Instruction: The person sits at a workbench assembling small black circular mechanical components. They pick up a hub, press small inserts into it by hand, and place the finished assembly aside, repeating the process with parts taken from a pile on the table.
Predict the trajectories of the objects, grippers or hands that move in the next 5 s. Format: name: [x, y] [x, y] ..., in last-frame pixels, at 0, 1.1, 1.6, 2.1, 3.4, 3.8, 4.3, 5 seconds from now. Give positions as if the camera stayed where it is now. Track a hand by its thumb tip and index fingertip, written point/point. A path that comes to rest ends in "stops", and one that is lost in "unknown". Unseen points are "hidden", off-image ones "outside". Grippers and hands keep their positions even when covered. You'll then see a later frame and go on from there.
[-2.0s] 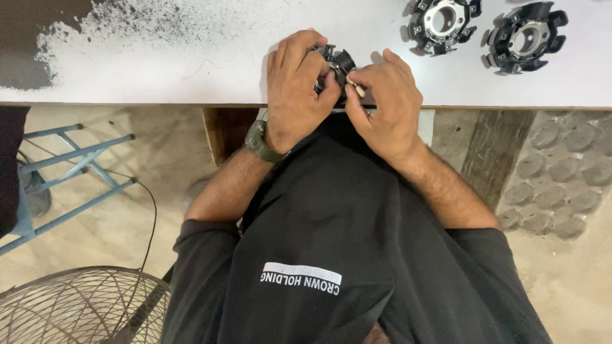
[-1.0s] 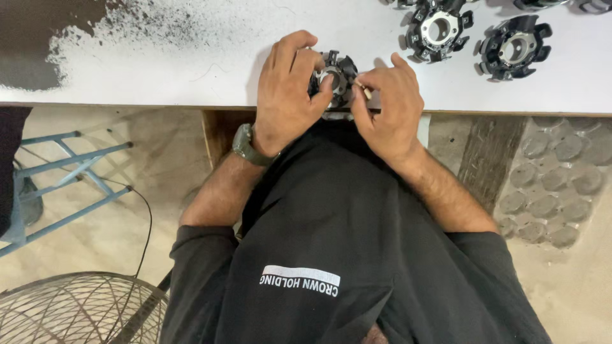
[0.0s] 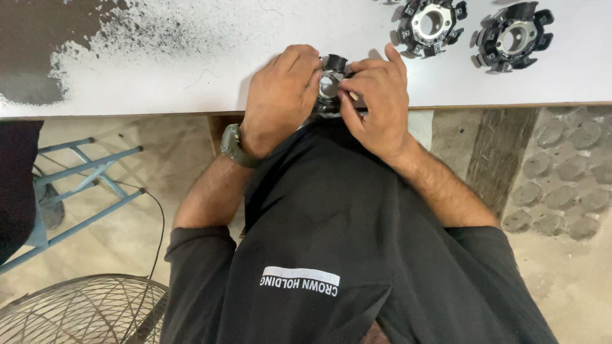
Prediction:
small blade with taped handle: [348, 92] [343, 88] [375, 3] [384, 77] [361, 103] [362, 101] [350, 92] [369, 87]
black stator hub with metal centre: [328, 86] [331, 89] [344, 18] [344, 6] stops
left hand: [318, 74]/[317, 61] [317, 89]/[317, 82] unknown
right hand: [343, 91]/[345, 85] [346, 94]/[345, 91] [366, 13]/[370, 12] [386, 82]/[395, 75] [354, 101]/[358, 92] [354, 98]/[359, 90] [354, 97]/[354, 92] [360, 83]/[366, 77]

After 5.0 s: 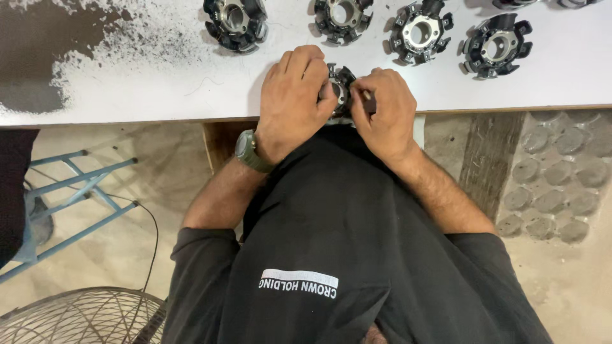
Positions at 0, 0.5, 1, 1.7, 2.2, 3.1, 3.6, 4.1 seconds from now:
small blade with taped handle: [363, 94] [361, 93] [349, 100] [345, 92] [386, 32] [354, 103] stops
black stator hub with metal centre: [332, 93] [333, 89] [339, 92] [337, 93] [374, 34] [375, 22] stops
black stator hub with metal centre: [234, 18] [234, 18] [234, 18] [234, 18] [238, 19] [325, 89] stops
left hand: [328, 88]/[324, 69] [319, 87]/[322, 78] [324, 85]/[325, 75] [323, 97]/[325, 87] [256, 47]/outside [323, 93]/[320, 84] [329, 92]/[324, 85] [324, 89]/[321, 86]
right hand: [355, 89]/[361, 84] [352, 91]/[358, 83] [345, 102]/[349, 95] [345, 99]/[347, 93] [383, 29]/[382, 23] [347, 99]/[347, 91] stops

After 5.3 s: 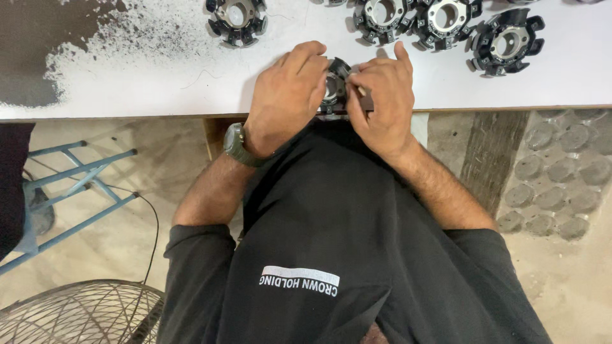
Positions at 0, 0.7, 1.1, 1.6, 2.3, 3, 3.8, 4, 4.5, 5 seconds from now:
small blade with taped handle: [360, 89] [340, 87] hidden hidden [349, 98] stops
black stator hub with metal centre: [327, 88] [329, 90] [341, 59] [341, 42] [340, 14] stops
black stator hub with metal centre: [236, 16] [236, 16] [236, 16] [313, 90] [321, 84] stops
left hand: [323, 80]/[326, 63] [318, 88]/[316, 78] [294, 60]/[271, 31] [321, 113]/[328, 55] [325, 90]/[318, 82] [325, 86]/[319, 82] [325, 90]/[318, 82] [320, 88]/[316, 81] [322, 89]/[318, 80] [324, 91]/[320, 84]
right hand: [352, 83]/[353, 79] [343, 92]/[343, 90] [355, 52]/[348, 49] unknown

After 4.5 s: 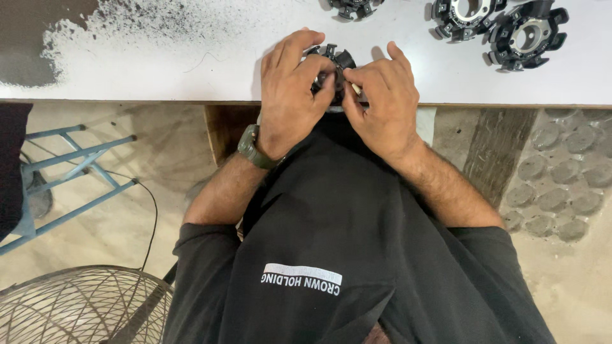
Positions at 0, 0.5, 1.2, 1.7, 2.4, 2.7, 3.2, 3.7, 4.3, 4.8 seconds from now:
small blade with taped handle: [354, 87] [355, 88] [353, 87] [364, 84] [362, 78] [362, 75] [352, 82] [348, 83] [337, 72] [397, 72]
black stator hub with metal centre: [330, 74] [330, 75] [330, 72] [328, 73] [328, 73] [329, 75] [331, 79] [332, 80] [335, 80] [336, 44]
left hand: [330, 79]/[327, 69] [333, 81]/[329, 74] [329, 77]/[320, 81] [320, 75]/[309, 64] [322, 62]/[324, 50] [323, 73]/[324, 61] [321, 68]/[321, 57] [315, 77]/[315, 70] [317, 77]/[316, 66] [362, 70]/outside
right hand: [347, 84]/[350, 75] [347, 83]/[350, 75] [348, 84]/[349, 77] [358, 80]/[361, 73] [352, 76]/[355, 67] [352, 75]/[355, 66] [343, 79]/[346, 71] [344, 84]/[348, 78] [341, 78]/[340, 74] [448, 62]/[480, 51]

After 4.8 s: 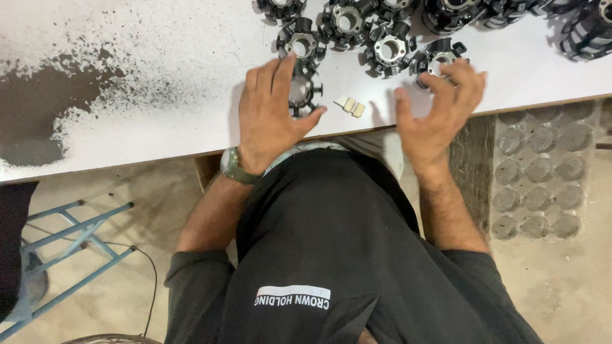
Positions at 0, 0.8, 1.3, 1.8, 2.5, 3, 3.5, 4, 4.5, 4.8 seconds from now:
black stator hub with metal centre: [282, 4] [282, 4] [282, 4] [282, 4] [282, 4] [282, 4] outside outside outside outside
black stator hub with metal centre: [346, 21] [346, 15] [309, 60] [327, 60] hidden hidden hidden hidden hidden hidden
black stator hub with metal centre: [301, 45] [346, 10] [311, 55] [329, 55] hidden hidden hidden hidden hidden hidden
black stator hub with metal centre: [296, 93] [341, 7] [306, 53] [324, 53] [524, 20] hidden hidden hidden hidden hidden
black stator hub with metal centre: [389, 51] [390, 52] [385, 17] [406, 79] hidden hidden hidden hidden hidden hidden
black stator hub with metal centre: [441, 65] [395, 44] [389, 8] [409, 76] [599, 17] outside stops
black stator hub with metal centre: [394, 3] [394, 3] [398, 46] [402, 84] hidden hidden hidden hidden hidden hidden
stack of black stator hubs: [451, 8] [451, 8] [451, 8] [451, 8] outside hidden hidden hidden hidden hidden
stack of black stator hubs: [505, 6] [505, 6] [505, 6] [505, 6] outside hidden hidden hidden hidden hidden
left hand: [322, 110]/[291, 53] [361, 37]/outside [315, 79]/[304, 24] [330, 80]/[328, 27] [501, 56]/outside outside outside outside outside outside
right hand: [392, 93]/[412, 81] [369, 76]/[390, 54] [373, 50]/[388, 29] [384, 103]/[404, 84] [549, 32]/outside unknown

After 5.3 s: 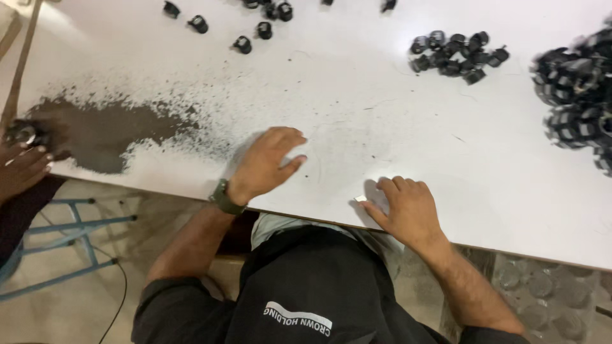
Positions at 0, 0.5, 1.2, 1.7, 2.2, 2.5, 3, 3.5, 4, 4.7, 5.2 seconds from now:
small blade with taped handle: [361, 199] [392, 190] [297, 164] [412, 188] [339, 172] [336, 174] [346, 197] [341, 210] [339, 207] [340, 210] [344, 208]
black stator hub with metal centre: [25, 137] [25, 137] [210, 163] [309, 185] [310, 196] [302, 185] [315, 192] [320, 196] [321, 192] [310, 196] [313, 198]
left hand: [305, 160]/[306, 142] [194, 141]/[177, 127] [251, 170]/[206, 115] [322, 181]/[321, 128] [317, 177]/[313, 173] [296, 192]/[295, 177] [325, 200]/[322, 188] [326, 198]/[324, 190] [327, 199]/[325, 194] [326, 197]/[321, 195] [325, 195]/[323, 182]
right hand: [368, 201]/[382, 187] [388, 191]/[395, 181] [299, 163]/[298, 163] [414, 194]/[422, 190] [334, 170]/[338, 163] [335, 177]/[336, 171] [342, 196]/[345, 189] [338, 207]/[341, 200] [336, 205]/[338, 198] [337, 205]/[339, 200] [342, 204]/[344, 198]

